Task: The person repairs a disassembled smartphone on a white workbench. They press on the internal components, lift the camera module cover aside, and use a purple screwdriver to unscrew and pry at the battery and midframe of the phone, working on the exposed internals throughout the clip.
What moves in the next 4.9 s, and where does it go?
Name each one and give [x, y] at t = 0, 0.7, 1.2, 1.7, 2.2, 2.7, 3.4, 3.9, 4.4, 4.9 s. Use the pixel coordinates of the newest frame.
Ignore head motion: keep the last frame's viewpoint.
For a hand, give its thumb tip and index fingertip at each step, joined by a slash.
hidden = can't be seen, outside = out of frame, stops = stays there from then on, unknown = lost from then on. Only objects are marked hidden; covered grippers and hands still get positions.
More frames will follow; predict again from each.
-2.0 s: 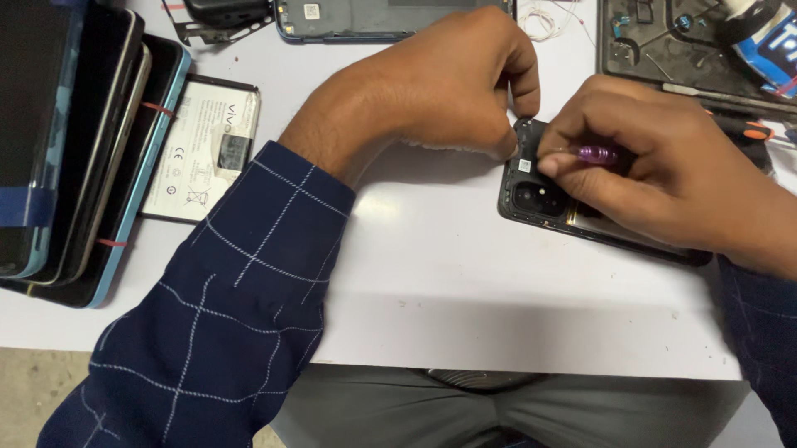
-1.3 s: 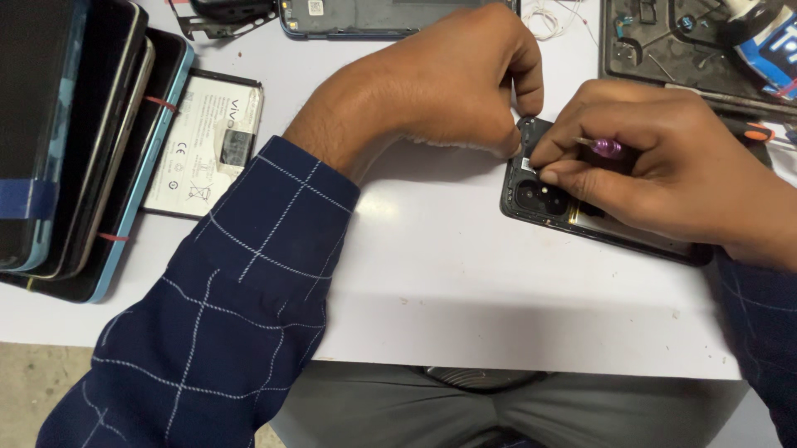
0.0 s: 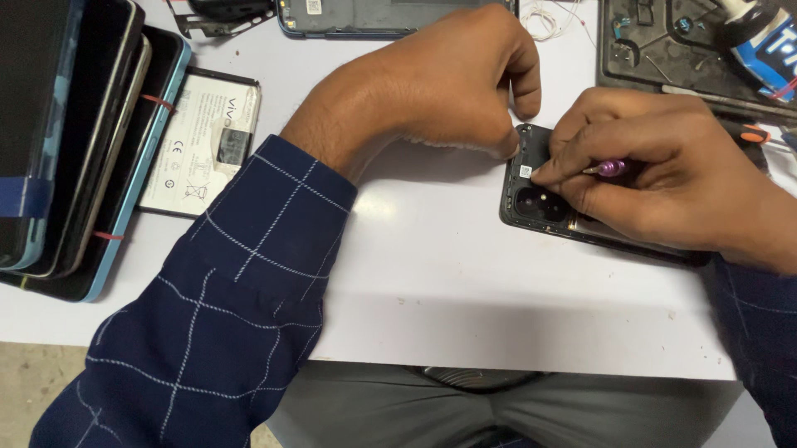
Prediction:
purple screwdriver: [610, 168] [598, 160] [668, 24] [717, 47] [677, 66] [654, 73] [653, 65] [627, 48] [629, 61] [596, 105]
opened black smartphone with exposed battery: [613, 202] [610, 204] [599, 187] [591, 176] [610, 160] stops
left hand: [497, 155]/[510, 117] [504, 162]/[507, 118] [505, 147]/[498, 107] [481, 194]/[512, 99] [506, 185]/[529, 92] [489, 146]/[524, 96] [493, 141]/[523, 98] [562, 135]/[543, 120] [513, 124]/[540, 105] [505, 120]/[507, 98]
right hand: [572, 193]/[544, 184] [545, 179]/[558, 158] [665, 56]/[669, 35] [669, 80]/[686, 17] [636, 85]/[614, 85] [600, 93]/[592, 90] [603, 92]/[594, 88] [560, 96]/[591, 70] [609, 86]/[621, 57] [576, 133]/[555, 89]

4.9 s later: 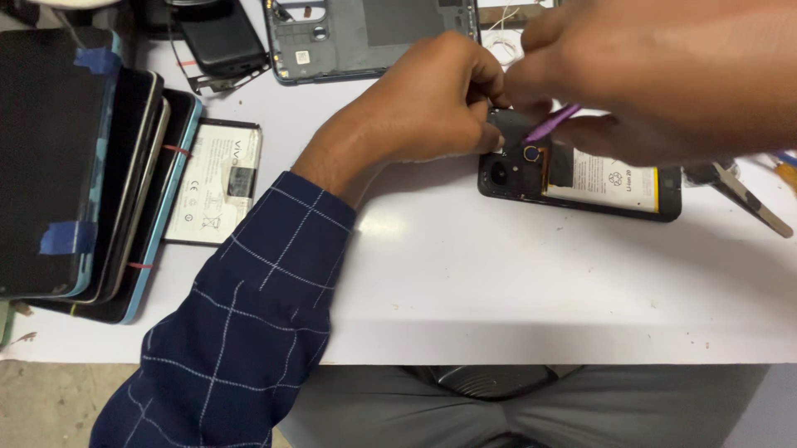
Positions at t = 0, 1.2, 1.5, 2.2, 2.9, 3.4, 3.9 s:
purple screwdriver: [560, 117] hidden hidden hidden hidden hidden [597, 104]
left hand: [484, 136]/[484, 117] [487, 143]/[482, 118] [502, 143]/[487, 114] [501, 141]/[486, 120] [500, 144]/[485, 115] [482, 119]/[488, 101] outside
right hand: [546, 143]/[523, 105] [573, 134]/[588, 116] [556, 134]/[563, 130] [577, 135]/[592, 121] [582, 135]/[599, 124] [567, 141]/[590, 123] [567, 99]/[575, 86]

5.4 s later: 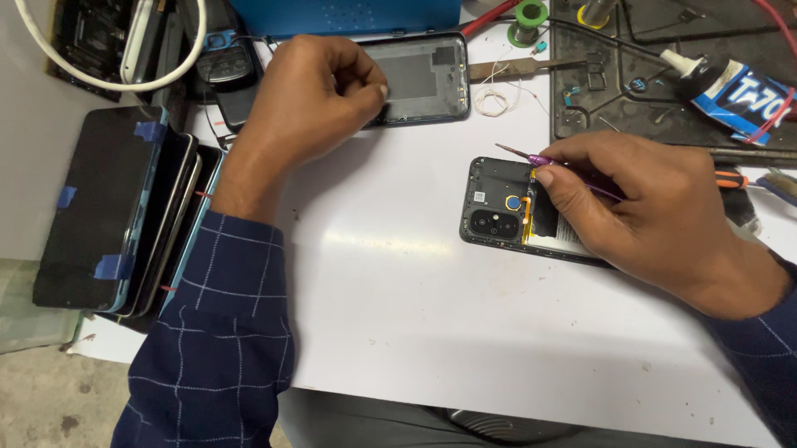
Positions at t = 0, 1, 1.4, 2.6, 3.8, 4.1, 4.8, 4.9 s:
purple screwdriver: [573, 175] [570, 181] [568, 182] [561, 183] [564, 186] [563, 185] [600, 177] [591, 179]
left hand: [372, 94]/[374, 90] [357, 105]/[361, 102] [355, 99]/[358, 95] [362, 111]/[345, 116] [378, 138]/[374, 128] [379, 139]/[372, 131] [507, 150]/[506, 173] [521, 157]/[517, 184]
right hand: [544, 175]/[551, 157] [538, 183]/[546, 165] [538, 184]/[544, 166] [529, 186]/[537, 171] [530, 189]/[536, 170] [528, 189]/[537, 170] [551, 175]/[561, 148] [544, 176]/[553, 151]

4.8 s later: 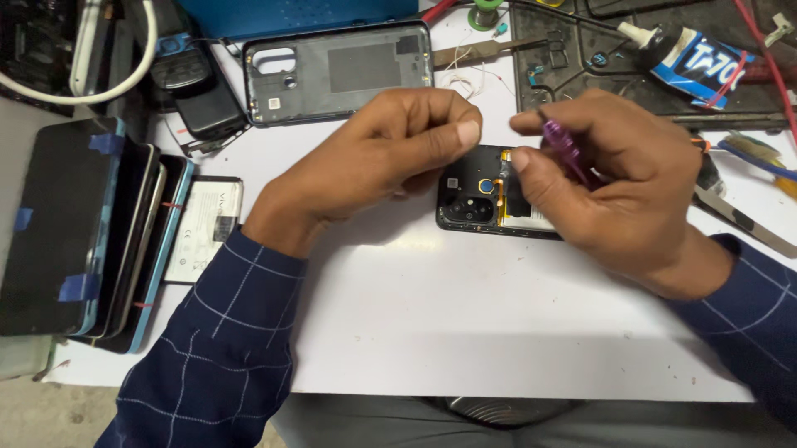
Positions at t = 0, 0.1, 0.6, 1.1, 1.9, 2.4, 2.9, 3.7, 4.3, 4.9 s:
purple screwdriver: [568, 152] [559, 155] [564, 157] [549, 153] [541, 185] [543, 189] [554, 184] [623, 102] [585, 140] [583, 141]
opened black smartphone with exposed battery: [533, 193] [533, 193] [533, 193] [533, 193] [539, 191] [542, 188] [544, 188] [544, 191] [543, 192] [549, 197]
left hand: [474, 133]/[477, 157] [488, 138]/[488, 167] [500, 133]/[499, 171] [499, 126]/[492, 150] [446, 177]/[456, 151] [453, 179]/[457, 145] [452, 179]/[459, 145] [454, 179]/[457, 140] [451, 183]/[453, 146] [518, 201]/[508, 178]
right hand: [520, 154]/[528, 127] [513, 157]/[520, 131] [518, 151]/[525, 129] [520, 141]/[541, 139] [533, 204]/[524, 178] [536, 204]/[523, 179] [545, 198]/[534, 178] [580, 120]/[560, 108] [545, 159]/[539, 153] [523, 173]/[552, 176]

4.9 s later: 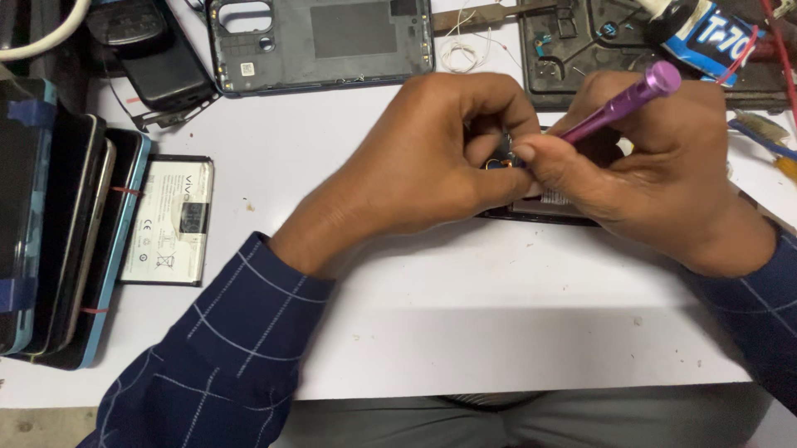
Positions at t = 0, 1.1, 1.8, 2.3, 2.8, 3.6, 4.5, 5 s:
purple screwdriver: [600, 118] [580, 102] [583, 104] [587, 103] [605, 117] [562, 132] [556, 332] [563, 327]
left hand: [527, 183]/[516, 158] [537, 171]/[515, 167] [535, 172]/[524, 162] [536, 168]/[532, 160] [534, 175]/[529, 160] [501, 170]/[516, 159] [448, 154]/[484, 128] [446, 152]/[486, 126]
right hand: [534, 152]/[563, 157] [548, 140]/[543, 124] [543, 140]/[540, 127] [546, 145]/[546, 128] [536, 147]/[564, 147] [509, 169]/[536, 159] [566, 350]/[577, 340] [573, 358]/[572, 340]

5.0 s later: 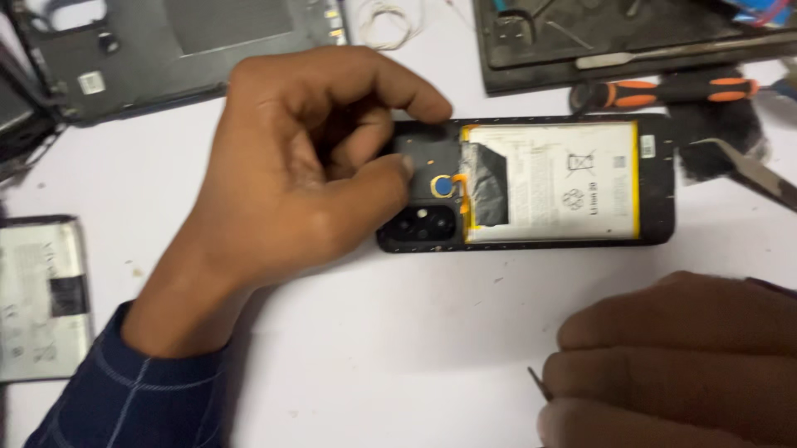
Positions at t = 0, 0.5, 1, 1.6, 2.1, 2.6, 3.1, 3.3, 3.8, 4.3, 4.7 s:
purple screwdriver: [542, 386] [547, 379] [535, 406] [671, 254] [604, 158] [578, 163] [588, 81] [527, 163] [617, 187] [660, 128] [524, 139]
opened black smartphone with exposed battery: [526, 182] [526, 184] [524, 184] [504, 194] [504, 194] [504, 194] [504, 194] [504, 194] [504, 194] [511, 183] [511, 181]
left hand: [379, 169]/[428, 126] [380, 165]/[431, 118] [380, 160]/[419, 118] outside [223, 51]/[207, 28] [256, 61]/[251, 69] [432, 78]/[431, 116] [465, 106]/[467, 148] [454, 71]/[453, 92] [377, 114]/[393, 83] [387, 136]/[397, 100]
right hand: [553, 431]/[552, 404] [554, 428]/[545, 402] [564, 424]/[547, 404] [562, 226]/[548, 183] [514, 185]/[511, 147] [499, 192]/[500, 161] [540, 97]/[532, 79] [487, 148]/[507, 108] [547, 101]/[564, 110] [565, 82]/[588, 79] [491, 141]/[493, 111]

